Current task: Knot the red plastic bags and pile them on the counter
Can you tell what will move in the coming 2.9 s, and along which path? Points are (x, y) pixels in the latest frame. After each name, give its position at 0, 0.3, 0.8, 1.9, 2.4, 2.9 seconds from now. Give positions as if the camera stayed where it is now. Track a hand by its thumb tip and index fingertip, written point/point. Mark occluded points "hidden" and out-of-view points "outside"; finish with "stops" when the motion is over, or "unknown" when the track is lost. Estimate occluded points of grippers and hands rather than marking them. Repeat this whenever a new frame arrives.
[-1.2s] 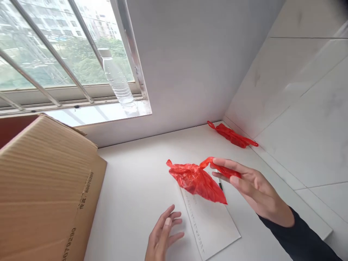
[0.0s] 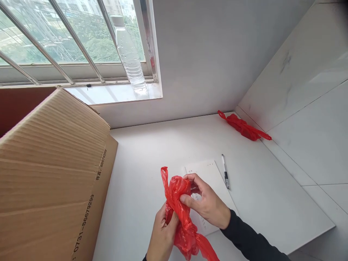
knotted red plastic bag: (183, 215) (184, 217) (186, 215) (179, 204) (167, 193) (169, 198)
left hand: (185, 210)/(183, 210) (179, 203)/(182, 198) (181, 211)/(182, 198) (174, 217)/(170, 195) (172, 210)/(161, 191) (165, 210)/(160, 193)
right hand: (183, 196)/(181, 184) (190, 185)/(187, 188) (191, 187)/(182, 186) (191, 190)/(182, 187) (186, 201)/(179, 194) (181, 218)/(178, 204)

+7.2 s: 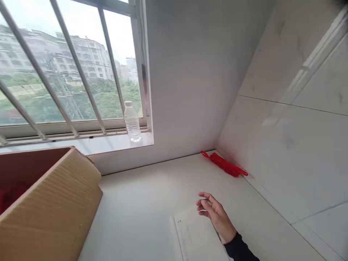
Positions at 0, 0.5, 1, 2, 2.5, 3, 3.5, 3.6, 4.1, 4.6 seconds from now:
knotted red plastic bag: (225, 165) (227, 160) (202, 203) outside outside (195, 260) (192, 259) (191, 254) (188, 251) (190, 248)
right hand: (206, 199)/(201, 196) (229, 160)/(230, 158) (210, 194)/(201, 192) (192, 233)/(186, 231) (199, 231)/(194, 221) (203, 226)/(200, 214) (201, 229)/(198, 213) (201, 228)/(199, 213) (200, 229)/(196, 219) (201, 229)/(197, 217)

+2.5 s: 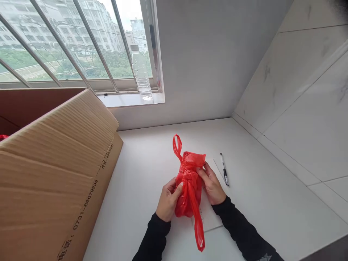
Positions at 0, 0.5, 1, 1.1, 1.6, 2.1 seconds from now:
knotted red plastic bag: (189, 183) (193, 181) (190, 180) (189, 177) (188, 175) (189, 172)
left hand: (185, 184)/(189, 178) (190, 188)/(189, 177) (178, 182)/(182, 171) (179, 185)/(179, 168) (174, 180)/(178, 171) (183, 188)/(181, 172)

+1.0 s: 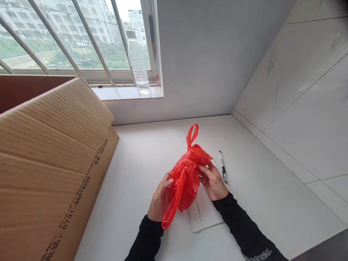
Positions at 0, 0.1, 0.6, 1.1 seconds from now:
knotted red plastic bag: (188, 177) (187, 174) (185, 172) (187, 169)
left hand: (175, 179)/(180, 168) (176, 182)/(176, 165) (171, 177)/(175, 167) (180, 185)/(178, 169)

